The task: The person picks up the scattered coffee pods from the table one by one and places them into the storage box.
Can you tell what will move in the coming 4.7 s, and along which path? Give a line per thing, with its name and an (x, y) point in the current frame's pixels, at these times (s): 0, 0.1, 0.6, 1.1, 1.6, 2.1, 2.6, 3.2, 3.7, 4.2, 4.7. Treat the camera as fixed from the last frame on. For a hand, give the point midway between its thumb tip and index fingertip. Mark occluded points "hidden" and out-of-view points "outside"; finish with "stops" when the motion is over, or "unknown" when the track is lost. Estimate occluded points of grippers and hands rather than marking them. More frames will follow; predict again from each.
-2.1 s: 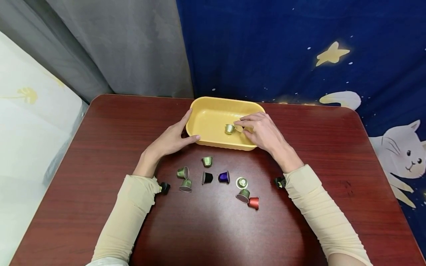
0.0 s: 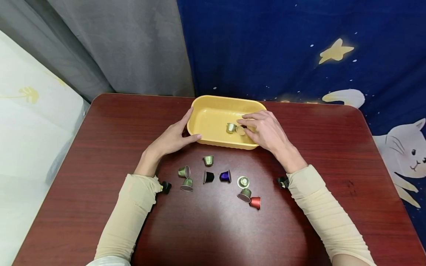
right hand: (237, 126) (237, 126) (236, 130) (238, 133) (241, 140) (241, 147) (245, 155) (246, 167) (248, 177) (249, 187) (249, 194)

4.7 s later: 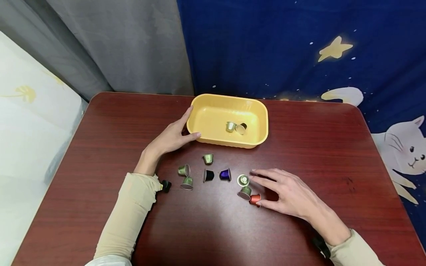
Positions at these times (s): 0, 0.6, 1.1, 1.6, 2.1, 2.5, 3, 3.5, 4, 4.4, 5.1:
red coffee pod: (256, 199) (255, 200) (256, 200) (257, 196) (258, 191) (258, 187) (258, 171) (257, 162) (258, 152) (258, 143) (256, 133)
right hand: (249, 191) (251, 200) (252, 199) (253, 196) (254, 193) (254, 190) (254, 175) (252, 164) (253, 155) (255, 146) (252, 136)

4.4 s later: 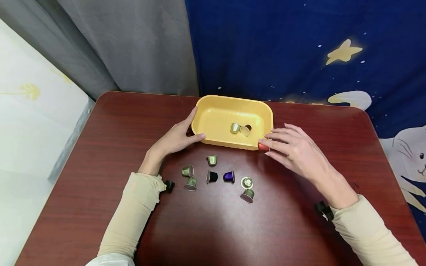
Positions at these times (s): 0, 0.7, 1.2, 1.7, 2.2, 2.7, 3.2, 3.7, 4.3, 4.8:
red coffee pod: (264, 146) (261, 136) (259, 131) (256, 130) (252, 131) (249, 131) (248, 133) stops
right hand: (260, 149) (257, 138) (255, 134) (253, 132) (248, 133) (245, 133) (243, 134) (240, 133) stops

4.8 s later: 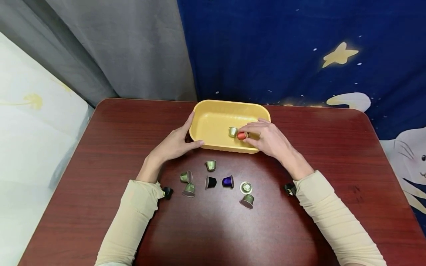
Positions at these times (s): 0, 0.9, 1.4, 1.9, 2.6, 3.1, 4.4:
right hand: (237, 137) (239, 134) (243, 137) (243, 145) (243, 158) (245, 165) (245, 184)

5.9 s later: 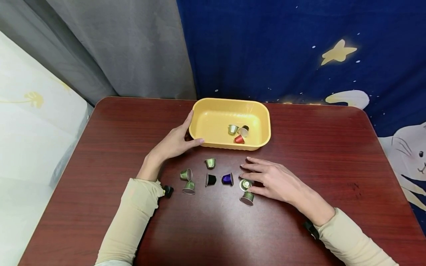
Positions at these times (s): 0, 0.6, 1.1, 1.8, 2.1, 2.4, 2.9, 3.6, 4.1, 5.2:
green coffee pod: (246, 184) (245, 182) (245, 179) (245, 175) (247, 166) (247, 163) (248, 153) (248, 144) (247, 138) (247, 132)
right hand: (240, 184) (241, 182) (242, 181) (240, 177) (242, 169) (244, 165) (245, 155) (245, 146) (245, 141) (244, 134)

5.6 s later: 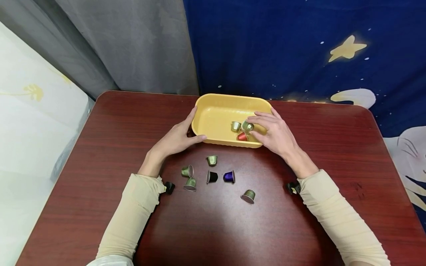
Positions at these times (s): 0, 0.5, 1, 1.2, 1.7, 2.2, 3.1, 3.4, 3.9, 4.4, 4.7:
green coffee pod: (248, 126) (245, 124) (245, 124) (245, 125) (240, 131) stops
right hand: (245, 127) (242, 125) (240, 125) (240, 126) (240, 126) (240, 124) (242, 129) (242, 132) (241, 139) (241, 148) (243, 152)

